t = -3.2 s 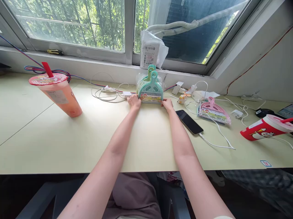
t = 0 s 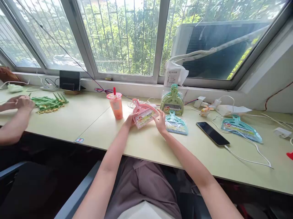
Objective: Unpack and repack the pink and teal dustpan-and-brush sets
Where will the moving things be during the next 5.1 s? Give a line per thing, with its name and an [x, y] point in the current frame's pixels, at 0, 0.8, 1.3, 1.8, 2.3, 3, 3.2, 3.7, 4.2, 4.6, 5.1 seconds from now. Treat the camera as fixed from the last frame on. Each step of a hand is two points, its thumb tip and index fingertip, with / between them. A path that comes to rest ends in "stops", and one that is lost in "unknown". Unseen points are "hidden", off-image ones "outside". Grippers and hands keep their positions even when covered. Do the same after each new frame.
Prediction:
pink dustpan: [144, 113] [143, 110] [144, 111] [146, 114] [169, 103] [140, 108] [139, 115] [139, 118] stops
pink brush with white bristles: [144, 114] [144, 111] [145, 112] [147, 115] [169, 105] [141, 110] [140, 116] [140, 120] stops
printed label card: [145, 120] [147, 115] [148, 118] [152, 118] [172, 111] [159, 137] stops
clear plastic bag: [144, 114] [144, 111] [144, 111] [139, 109] [140, 119] stops
packaged teal dustpan-and-brush set: [175, 123] [175, 123] [175, 123] [175, 123] [175, 123] [175, 123] [175, 123] [174, 125] [175, 105] [171, 103] [172, 106]
left hand: [140, 114]/[142, 109] [135, 109]/[138, 107] [131, 109]/[135, 109] [126, 110]/[130, 108] [129, 110]/[127, 108] [129, 107]/[132, 108] [131, 110]/[132, 110] [167, 133]/[171, 133] [168, 117]/[170, 116] [165, 115]/[167, 111] [168, 115]/[165, 101]
right hand: [154, 116]/[155, 109] [152, 116]/[151, 117] [151, 116]/[153, 119] [156, 116]/[157, 117] [177, 111]/[179, 114] [156, 127]/[155, 125] [169, 115]/[168, 116] [174, 119]/[179, 120] [184, 102]/[182, 102] [178, 99]/[184, 98] [179, 108]/[182, 103]

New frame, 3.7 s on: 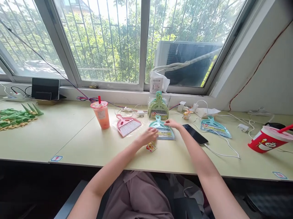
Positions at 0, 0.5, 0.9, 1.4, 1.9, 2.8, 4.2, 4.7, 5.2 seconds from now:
printed label card: [151, 147] [151, 147] [151, 147] [151, 147] [151, 147] [151, 147] [151, 147] [151, 147] [153, 133]
packaged teal dustpan-and-brush set: [162, 130] [161, 110] [158, 109] [158, 112] [158, 110] stops
stack of packaged green dustpan sets: [158, 107] [158, 107] [158, 107] [158, 107] [156, 100] [158, 99] [158, 103] stops
left hand: [156, 138]/[159, 138] [156, 122]/[157, 122] [153, 121]/[155, 116] [155, 120]/[152, 108] [154, 117]/[149, 109] [153, 112]/[150, 109] [136, 109]/[138, 108] [134, 118]/[133, 116] [127, 124]/[121, 122]
right hand: [161, 124]/[165, 124] [168, 107]/[167, 107] [163, 105]/[168, 103] [165, 113]/[167, 108] unknown

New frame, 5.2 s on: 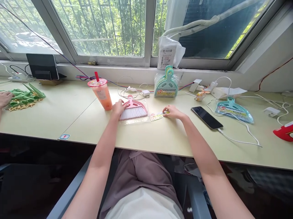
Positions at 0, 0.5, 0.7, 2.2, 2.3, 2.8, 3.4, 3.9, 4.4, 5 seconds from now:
pink dustpan: [133, 109] [130, 101] [129, 99] [130, 102] [131, 103] [134, 105] [134, 105] [134, 105] [133, 106] [165, 91]
pink brush with white bristles: [133, 111] [130, 104] [129, 101] [172, 118] [172, 117] [171, 116] [170, 117] [169, 117] [169, 116] [188, 101]
left hand: [130, 105]/[124, 104] [121, 95]/[119, 97] [118, 91]/[118, 95] [125, 93]/[123, 93] [125, 98]/[124, 98] [127, 95]/[124, 91] [124, 96]/[120, 92] [122, 96]/[117, 91] [124, 102]/[123, 101] [146, 86]/[149, 86]
right hand: [164, 116]/[163, 113] [166, 113]/[164, 109] [167, 110]/[165, 108] [171, 112]/[172, 112] [170, 111]/[172, 111] [176, 108]/[174, 106] [172, 109]/[172, 109] [172, 109]/[172, 110] [174, 107]/[173, 107] [191, 94]/[190, 95]

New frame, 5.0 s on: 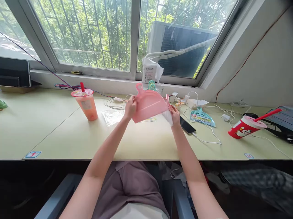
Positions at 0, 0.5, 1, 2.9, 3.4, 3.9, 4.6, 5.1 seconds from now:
pink dustpan: [149, 104] [149, 125] [148, 122] [151, 130] [151, 130] [151, 130] [151, 130] [147, 122]
pink brush with white bristles: [168, 112] [156, 116] [149, 125] [151, 133] [151, 133] [151, 133] [151, 133] [146, 124]
printed label card: [149, 120] hidden hidden hidden [147, 106] [158, 125] [153, 137] [145, 127]
left hand: [133, 100]/[135, 99] [145, 112]/[144, 113] [149, 117]/[146, 116] [143, 121]/[142, 121] [141, 109]/[141, 110] [151, 125]/[149, 124] [145, 124]/[142, 120] [143, 114]/[141, 115]
right hand: [170, 106]/[170, 107] [163, 108]/[163, 108] [154, 114]/[153, 113] unknown

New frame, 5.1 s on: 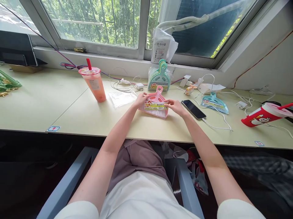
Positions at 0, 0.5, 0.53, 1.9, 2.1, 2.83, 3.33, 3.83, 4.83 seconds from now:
pink dustpan: [156, 103] [156, 96] [157, 96] [160, 92] [162, 91] [150, 102] [148, 104] [148, 104] [160, 91]
pink brush with white bristles: [156, 104] [157, 98] [158, 98] [162, 94] [164, 92] [153, 101] [150, 104] [151, 103] [162, 91]
printed label card: [155, 106] [156, 103] [156, 103] [161, 100] [164, 97] [154, 106] [154, 108] [151, 108] [161, 97]
clear plastic bag: [123, 99] [123, 99] [123, 99] [123, 99] [123, 99] [123, 98] [121, 96] [129, 93] [154, 85]
left hand: [151, 95]/[149, 96] [154, 95]/[154, 95] [154, 96]/[154, 95] [159, 99]/[157, 91] [136, 83]/[135, 87] [132, 99]/[131, 99] [122, 93]/[122, 96] [128, 93]/[128, 89] unknown
right hand: [163, 104]/[163, 103] [163, 101]/[162, 98] [163, 101]/[162, 98] [161, 100]/[162, 98] [164, 98]/[165, 97] [154, 104]/[154, 103] [153, 106]/[153, 104] [153, 106]/[152, 103] [161, 98]/[163, 97]

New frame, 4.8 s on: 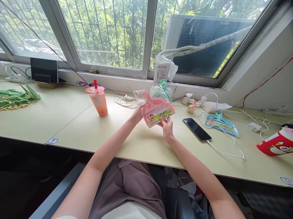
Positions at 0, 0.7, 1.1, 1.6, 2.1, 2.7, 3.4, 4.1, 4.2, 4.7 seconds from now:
printed label card: [159, 116] [159, 116] [164, 116] [163, 115] [163, 116] [160, 116] [156, 117] [155, 120] [155, 121] [158, 121]
clear plastic bag: [151, 105] [155, 110] [160, 110] [158, 109] [156, 110] [153, 110] [154, 113] [153, 115] [154, 115] [156, 115]
right hand: [160, 116]/[162, 115] [160, 117]/[162, 115] [163, 117]/[166, 114] [162, 117]/[165, 114] [162, 117]/[163, 114] [161, 117]/[162, 115] [162, 116]/[160, 119] [166, 117]/[166, 118] [166, 116]/[168, 118] [168, 116]/[170, 119]

